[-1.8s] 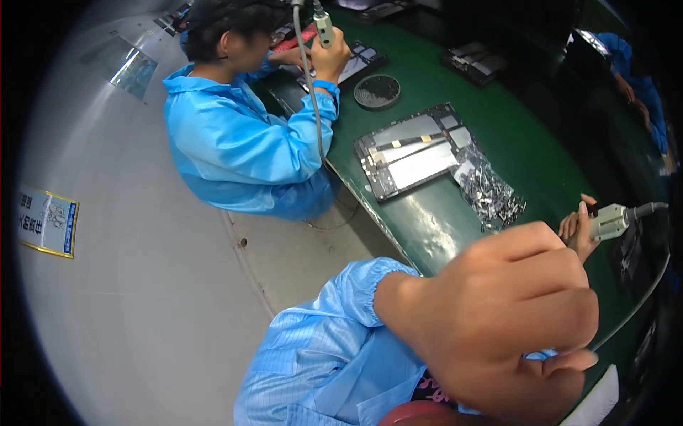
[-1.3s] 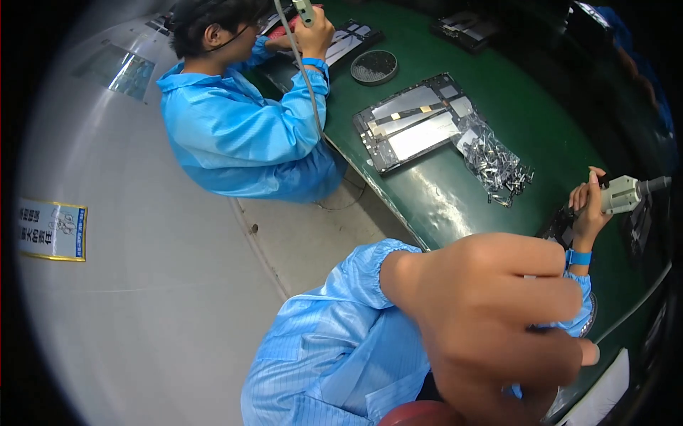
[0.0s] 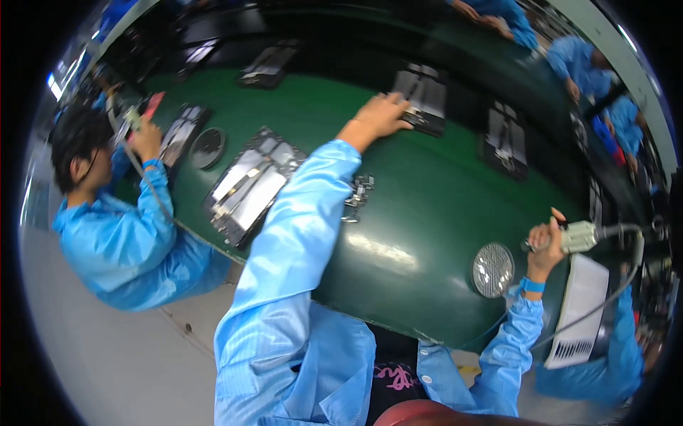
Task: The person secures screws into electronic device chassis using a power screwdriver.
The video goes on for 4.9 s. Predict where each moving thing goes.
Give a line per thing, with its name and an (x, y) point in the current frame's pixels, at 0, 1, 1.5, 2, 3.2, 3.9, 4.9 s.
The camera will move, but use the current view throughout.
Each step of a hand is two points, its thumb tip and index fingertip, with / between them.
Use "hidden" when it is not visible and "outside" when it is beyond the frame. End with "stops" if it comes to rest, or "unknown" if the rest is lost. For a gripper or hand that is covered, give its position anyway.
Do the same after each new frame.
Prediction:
power screwdriver: (576, 237) (551, 219) (550, 230) (555, 236) (570, 252) stops
black tablet chassis with silver panels: (422, 98) (351, 76) stops
black tablet chassis with silver panels: (505, 138) (491, 117) (454, 176) (419, 242) (423, 262) stops
small metal bracket: hidden hidden hidden hidden (350, 219) (420, 185) (417, 186)
left hand: (413, 128)/(410, 106) (471, 109)/(452, 107) (407, 171)/(396, 144) (367, 254)/(363, 236) (341, 226)/(339, 216) (416, 184)/(413, 180) (416, 187)/(412, 176)
right hand: (555, 220)/(555, 209) (533, 221)/(537, 215) (532, 230)/(533, 227) (526, 230)/(527, 221) (546, 237)/(543, 222) (539, 239)/(538, 224) (539, 239)/(536, 223)

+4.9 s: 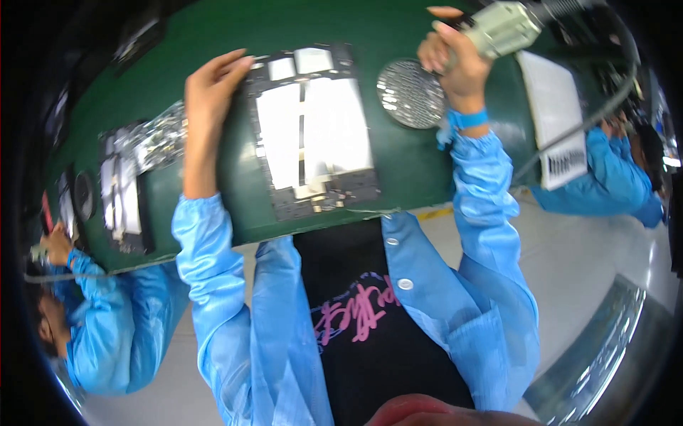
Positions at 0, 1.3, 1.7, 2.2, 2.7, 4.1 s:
power screwdriver: (499, 30) (504, 62) (502, 61) (496, 62) (516, 64) outside
left hand: (252, 60)/(248, 54) (244, 62)/(246, 58) (243, 63)/(245, 58) (247, 63)/(249, 59) (251, 60)/(256, 60) (259, 58)/(264, 53)
right hand: (448, 29)/(432, 13) (457, 58)/(437, 48) (456, 57)/(438, 46) (448, 55)/(434, 52) (478, 58)/(453, 33) (220, 3)/(220, 10)

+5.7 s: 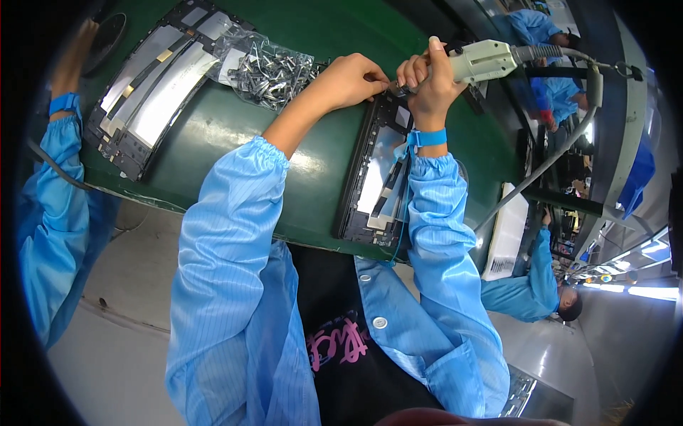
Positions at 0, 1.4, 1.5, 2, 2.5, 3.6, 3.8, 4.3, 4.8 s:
power screwdriver: (482, 62) (530, 117) (535, 124) (530, 186) (536, 197) (532, 186) (532, 191) (531, 189) (533, 199)
black tablet chassis with silver panels: (379, 170) (435, 82) (437, 53) (451, 13) outside stops
black tablet chassis with silver panels: hidden (504, 77) (504, 77) (504, 77) (463, 53) (379, 155) stops
left hand: (387, 87)/(386, 85) (401, 125)/(395, 91) (398, 87)/(395, 58) (413, 25)/outside (461, 68)/(421, 32) (325, 122)/(291, 104) (322, 117)/(315, 110) (353, 25)/(349, 22) (301, 59)/(294, 47)
right hand: (434, 43)/(430, 51) (506, 104)/(502, 100) (513, 111)/(510, 109) (515, 167)/(513, 162) (516, 177)/(514, 165) (512, 168)/(510, 157) (514, 174)/(511, 162) (508, 171)/(507, 159) (512, 181)/(509, 167)

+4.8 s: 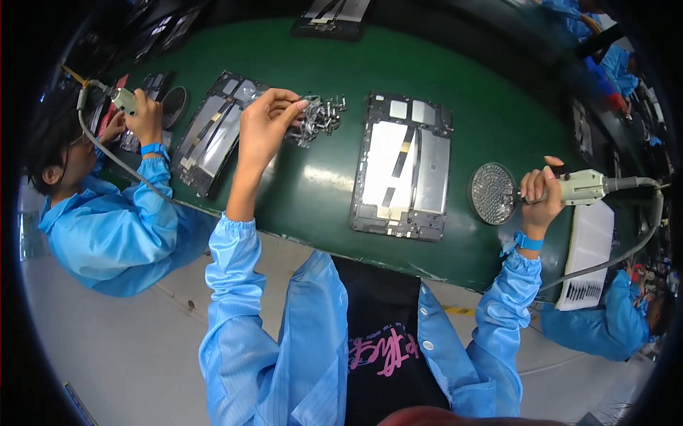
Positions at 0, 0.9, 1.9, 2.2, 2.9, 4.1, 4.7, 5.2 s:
power screwdriver: (582, 187) (576, 183) (580, 186) (579, 185) (571, 193) (559, 196) (569, 202) (513, 72)
small metal bracket: (308, 100) (375, 86) (383, 93) (383, 95) (386, 100) (384, 100) (392, 107) (395, 106)
left hand: (302, 104)/(297, 96) (372, 88)/(370, 87) (378, 94)/(377, 88) (379, 96)/(376, 90) (383, 101)/(382, 97) (381, 102)/(379, 100) (386, 106)/(388, 104) (389, 105)/(392, 103)
right hand: (551, 171)/(546, 155) (544, 167)/(540, 153) (550, 170)/(544, 154) (550, 169)/(543, 153) (538, 180)/(530, 163) (526, 179)/(519, 174) (544, 187)/(534, 164) (467, 65)/(458, 66)

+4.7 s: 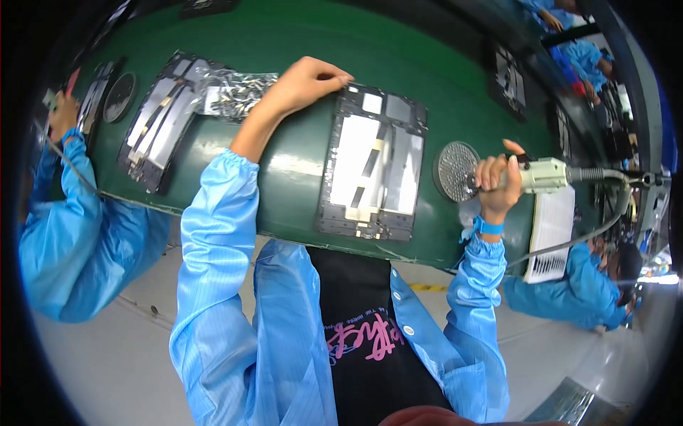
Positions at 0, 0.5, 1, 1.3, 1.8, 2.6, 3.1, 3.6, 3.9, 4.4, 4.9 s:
power screwdriver: (542, 176) (495, 48) (416, 14) (416, 16) (416, 18) (396, 10) (394, 16) (384, 10) (459, 18) (548, 105) (541, 142)
black tablet chassis with silver panels: (374, 162) (374, 162) (374, 162) (374, 162) (374, 162) (374, 162) (374, 162) (374, 162) (373, 124) outside (373, 20)
black tablet chassis with silver panels: (509, 81) (509, 81) (509, 81) (509, 81) (509, 81) (509, 81) (509, 81) (509, 81) (509, 81) (509, 81) (446, 33)
left hand: (347, 81)/(349, 78) (350, 80)/(353, 78) (349, 82)/(351, 78) (350, 83)/(353, 78) (350, 83)/(353, 78) (345, 86)/(348, 82) (341, 84)/(339, 82) (361, 226)/(352, 176) (374, 197)/(357, 145) (344, 27)/(335, 3) (450, 36)/(409, 22)
right hand: (517, 161)/(505, 139) (445, 38)/(434, 38) (365, 16)/(358, 22) (366, 18)/(358, 22) (367, 21)/(360, 25) (343, 21)/(348, 33) (347, 21)/(351, 29) (337, 19)/(340, 29) (405, 10)/(404, 10) (518, 90)/(515, 81) (513, 125)/(513, 116)

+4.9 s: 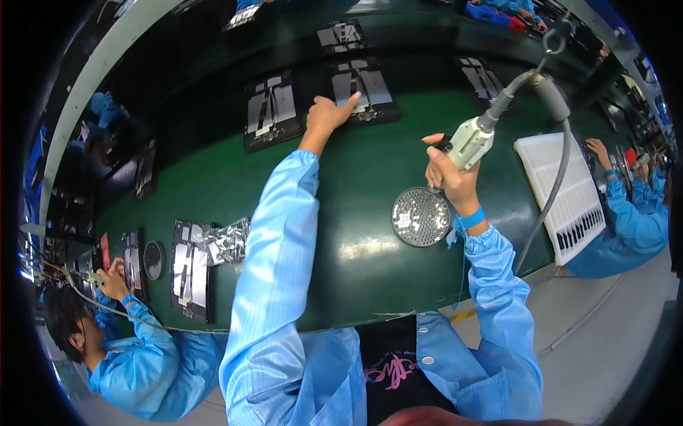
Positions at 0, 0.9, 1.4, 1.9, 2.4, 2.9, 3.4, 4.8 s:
power screwdriver: (470, 143) (475, 138) (477, 147) (469, 171) (467, 171) (465, 171) (462, 172) (444, 181)
black tablet chassis with silver panels: (363, 91) (337, 245) (344, 249) stops
small metal bracket: hidden hidden hidden (240, 203) (226, 206) (228, 203) (234, 201) (289, 192)
left hand: (358, 98)/(325, 108) (322, 274)/(305, 264) (270, 220)/(260, 216) (239, 205)/(236, 203) (229, 209)/(223, 207) (227, 212)/(224, 201) (230, 213)/(226, 203) (287, 199)/(289, 196)
right hand: (433, 150)/(429, 141) (437, 148)/(429, 138) (435, 161)/(428, 148) (430, 186)/(417, 179) (426, 182)/(420, 175) unknown

